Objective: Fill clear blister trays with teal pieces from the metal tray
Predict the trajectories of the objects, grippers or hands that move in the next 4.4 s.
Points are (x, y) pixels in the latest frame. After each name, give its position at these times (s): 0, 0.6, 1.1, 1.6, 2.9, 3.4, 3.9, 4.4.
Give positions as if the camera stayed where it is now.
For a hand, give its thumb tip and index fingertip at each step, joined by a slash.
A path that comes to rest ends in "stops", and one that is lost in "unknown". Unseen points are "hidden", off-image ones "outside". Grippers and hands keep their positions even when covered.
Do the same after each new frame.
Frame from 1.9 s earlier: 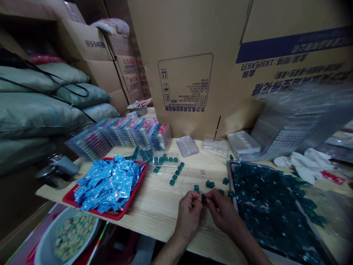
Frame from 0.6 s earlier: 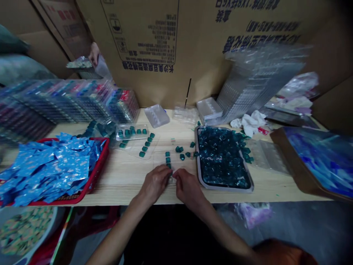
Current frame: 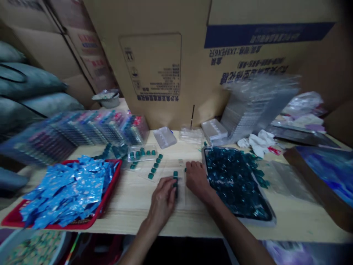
teal piece: hidden (179, 173) (171, 169) (179, 178) (177, 182) (180, 183) (177, 183) (179, 199)
left hand: (175, 186)/(179, 179) (180, 174)/(183, 171) (174, 167)/(172, 163) (179, 178)/(177, 173) (177, 184)/(183, 177) (181, 184)/(184, 176) (176, 183)/(176, 178) (174, 202)/(183, 202)
right hand: (190, 171)/(186, 168) (185, 178)/(182, 177) (188, 175)/(183, 171) (181, 178)/(182, 180) (184, 185)/(180, 184) (185, 183)/(182, 184) (184, 180)/(180, 180) (192, 184)/(186, 185)

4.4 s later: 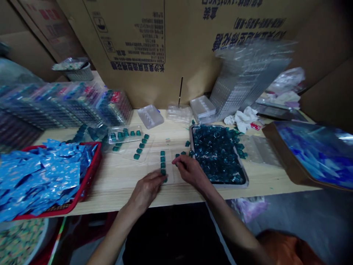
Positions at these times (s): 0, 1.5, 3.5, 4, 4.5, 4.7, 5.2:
clear blister tray: (166, 167) (157, 173) (55, 136) stops
clear blister tray: hidden hidden (153, 111) (152, 112) (151, 114) (151, 114) (141, 104)
teal piece: (163, 172) (149, 180) hidden hidden hidden hidden hidden
teal piece: (164, 178) (147, 192) hidden hidden hidden hidden hidden
left hand: (160, 181)/(169, 180) (143, 198)/(153, 188) unknown
right hand: (178, 163)/(172, 164) (180, 162)/(175, 161) (169, 172)/(161, 167) (169, 173)/(161, 169) stops

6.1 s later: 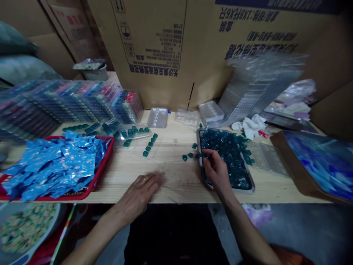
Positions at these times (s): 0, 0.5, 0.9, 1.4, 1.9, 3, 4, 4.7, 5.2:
clear blister tray: (168, 179) (171, 171) (166, 168) (166, 168) (168, 170) (170, 171) (173, 170) stops
teal piece: (205, 155) (179, 163) (170, 167) (171, 174) hidden hidden (180, 146) (176, 150) (171, 153)
left hand: (144, 191)/(163, 183) (170, 166)/(173, 159) (171, 167)/(170, 162) (174, 174)/(175, 168) (162, 171)/(163, 168) (171, 155)/(174, 156) (180, 148)/(182, 144) (181, 156)/(178, 152) (179, 163)/(183, 155)
right hand: (203, 160)/(201, 152) (179, 169)/(178, 155) (174, 175)/(170, 165) (176, 174)/(174, 173) (175, 185)/(172, 178) (174, 198)/(166, 185) (180, 183)/(173, 177) (184, 158)/(183, 160) (183, 160)/(183, 162)

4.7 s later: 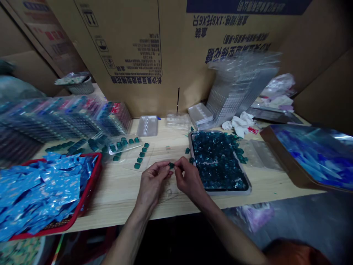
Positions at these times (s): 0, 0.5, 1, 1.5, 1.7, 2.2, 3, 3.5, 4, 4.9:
clear blister tray: (165, 185) (165, 185) (165, 185) (165, 185) (165, 185) (159, 183) (163, 184) (167, 175) stops
teal piece: (167, 159) (161, 164) stops
teal piece: (172, 166) (171, 169) (169, 171) (167, 174) (166, 177) (151, 172) hidden hidden hidden (164, 164)
teal piece: hidden hidden hidden hidden hidden hidden hidden (173, 161) (168, 170) (165, 171)
left hand: (171, 167)/(169, 162) (171, 174)/(175, 164) (169, 174)/(173, 167) (165, 175)/(167, 169) (167, 178)/(166, 173) (153, 172)/(153, 167) (163, 173)/(169, 171) (165, 165)/(166, 162) (167, 169)/(164, 168) (164, 175)/(168, 173)
right hand: (176, 168)/(174, 170) (175, 169)/(175, 172) (174, 171)/(173, 173) (173, 174)/(170, 174) (171, 178)/(169, 178) (175, 201)/(167, 197) (175, 189)/(170, 186) (176, 164)/(174, 162) (172, 172)/(170, 168) (192, 163)/(190, 158)

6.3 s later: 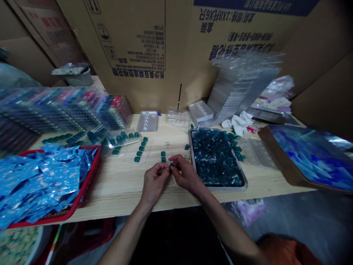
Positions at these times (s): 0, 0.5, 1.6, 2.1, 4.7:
teal piece: (171, 166) (171, 168) (165, 172) (164, 170) hidden
left hand: (171, 167)/(171, 168) (171, 170)/(167, 166) (162, 172)/(166, 169) (161, 174)/(166, 170) (171, 163)/(167, 163)
right hand: (173, 167)/(169, 162) (174, 169)/(172, 168) (175, 192)/(167, 190) (175, 160)/(173, 157) (174, 165)/(174, 167)

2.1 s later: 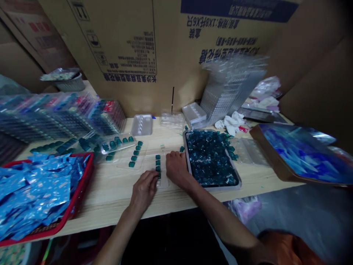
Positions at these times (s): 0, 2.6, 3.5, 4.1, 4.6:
teal piece: hidden (167, 169) (161, 170) (161, 177) hidden
left hand: (157, 178)/(161, 174) (165, 166)/(162, 167) (161, 169)/(161, 167) (159, 179)/(162, 178) (160, 180)/(169, 177)
right hand: (170, 163)/(168, 159) (168, 168)/(168, 170) (166, 166)/(164, 167) (178, 188)/(168, 185) (177, 186)/(167, 183)

